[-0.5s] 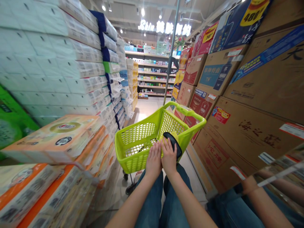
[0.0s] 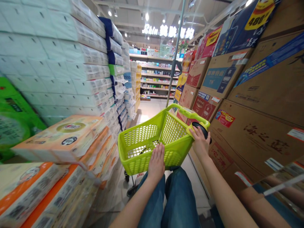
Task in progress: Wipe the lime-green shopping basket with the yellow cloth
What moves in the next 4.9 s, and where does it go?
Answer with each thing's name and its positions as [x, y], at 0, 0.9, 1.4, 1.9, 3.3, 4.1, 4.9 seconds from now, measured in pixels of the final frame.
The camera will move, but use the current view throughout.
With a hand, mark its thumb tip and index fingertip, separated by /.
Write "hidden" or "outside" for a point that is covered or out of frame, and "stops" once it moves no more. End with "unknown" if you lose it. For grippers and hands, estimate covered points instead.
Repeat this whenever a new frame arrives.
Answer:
yellow cloth with black grip: [197, 130] [196, 131] [174, 144] [196, 133] [178, 140] [174, 144] [174, 144]
right hand: [195, 140]/[188, 130] [195, 142]/[187, 131] [169, 155]/[162, 144] [190, 144]/[185, 133] [179, 151]/[171, 140] [171, 155]/[164, 144] [168, 154]/[163, 143]

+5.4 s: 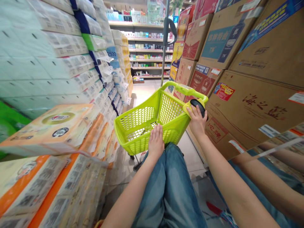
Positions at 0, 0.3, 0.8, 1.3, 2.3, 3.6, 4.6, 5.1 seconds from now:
yellow cloth with black grip: [196, 108] [174, 121] [190, 111] [172, 122] [172, 122] [192, 111] [192, 112] [181, 115]
right hand: [192, 119]/[187, 108] [170, 131]/[164, 121] [188, 122]/[180, 113] [167, 133]/[160, 123] [166, 132]/[160, 124] [189, 123]/[182, 112] [187, 121]/[182, 112] [182, 125]/[174, 118]

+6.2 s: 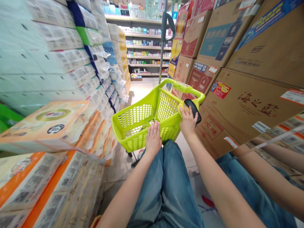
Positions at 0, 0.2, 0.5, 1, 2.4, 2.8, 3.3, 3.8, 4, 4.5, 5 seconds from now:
yellow cloth with black grip: [190, 108] [170, 118] [174, 115] [169, 120] [176, 116] [179, 112] [169, 119] [189, 108] [175, 117] [175, 115] [169, 120]
right hand: [184, 119]/[178, 108] [166, 128]/[160, 119] [175, 124]/[167, 116] [164, 128]/[158, 119] [172, 125]/[165, 116] [179, 122]/[171, 113] [165, 129]/[158, 120] [185, 120]/[178, 109] [171, 127]/[165, 117] [177, 126]/[168, 117] [165, 129]/[160, 120]

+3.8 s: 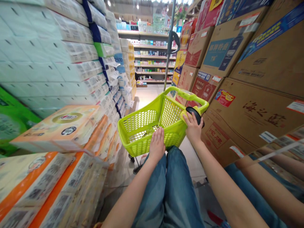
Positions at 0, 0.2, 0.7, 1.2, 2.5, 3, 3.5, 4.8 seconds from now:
yellow cloth with black grip: [192, 115] [179, 123] [179, 122] [173, 126] [173, 126] [190, 117] [173, 125] [195, 114]
right hand: [189, 127]/[182, 116] [174, 134]/[169, 123] [181, 133]/[172, 124] [169, 135]/[164, 126] [171, 138]/[163, 128] [185, 128]/[179, 118] [172, 136]/[164, 127] [191, 124]/[186, 114]

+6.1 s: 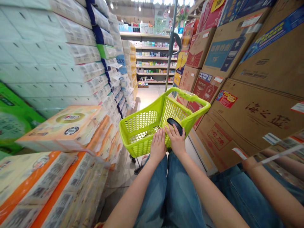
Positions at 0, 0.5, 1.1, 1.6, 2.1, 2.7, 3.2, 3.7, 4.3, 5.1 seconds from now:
yellow cloth with black grip: [174, 125] [185, 122] [194, 115] [190, 117] [171, 121] [192, 126] [193, 123] [199, 121] [207, 120] [203, 121]
lime-green wheeled shopping basket: [157, 124] [156, 125] [157, 124] [157, 125] [150, 122] [145, 129] [144, 128] [148, 126] stops
left hand: [163, 144]/[164, 130] [164, 144]/[165, 129] [163, 145]/[164, 129] [155, 140]/[159, 125] [140, 131]/[141, 120] [134, 141]/[133, 129] [163, 143]/[167, 127] [167, 139]/[172, 123] [170, 140]/[174, 124] [170, 140]/[173, 124]
right hand: [172, 136]/[166, 126] [178, 131]/[174, 121] [192, 123]/[184, 116] [185, 123]/[179, 117] [164, 126]/[160, 119] [197, 140]/[184, 130] [195, 137]/[185, 126] [191, 131]/[186, 119] [200, 130]/[194, 119] [199, 132]/[191, 120]

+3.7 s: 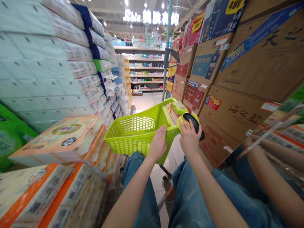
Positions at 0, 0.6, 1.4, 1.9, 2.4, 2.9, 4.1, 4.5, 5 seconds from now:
yellow cloth with black grip: [190, 123] [196, 121] [193, 123] [193, 122] [191, 120] [173, 124] [176, 123] [184, 121] [191, 118]
right hand: [183, 133]/[178, 122] [191, 131]/[185, 122] [191, 133]/[183, 123] [190, 132]/[184, 121] [188, 130]/[182, 120] [170, 134]/[163, 125] [172, 133]/[165, 124] [178, 132]/[171, 122] [188, 130]/[180, 119]

